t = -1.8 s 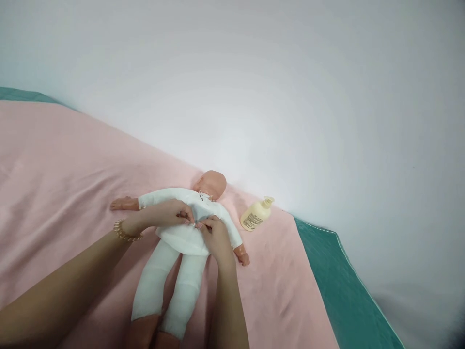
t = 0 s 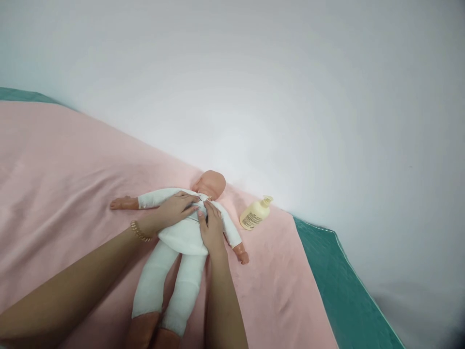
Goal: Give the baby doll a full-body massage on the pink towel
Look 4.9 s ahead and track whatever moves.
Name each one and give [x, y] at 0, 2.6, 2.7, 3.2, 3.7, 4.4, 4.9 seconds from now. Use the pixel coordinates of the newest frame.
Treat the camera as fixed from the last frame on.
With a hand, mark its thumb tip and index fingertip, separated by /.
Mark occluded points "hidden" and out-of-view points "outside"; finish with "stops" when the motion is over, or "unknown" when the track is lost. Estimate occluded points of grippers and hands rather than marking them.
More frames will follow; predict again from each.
left hand: [198, 206]/[200, 201] [187, 217]/[188, 223] [187, 216]/[191, 223] [194, 212]/[195, 218] [199, 206]/[198, 205] stops
right hand: [201, 211]/[203, 200] [200, 222]/[192, 225] [201, 221]/[193, 222] [206, 213]/[199, 215] [205, 209]/[201, 209] [203, 209]/[202, 204] [202, 210]/[203, 200]

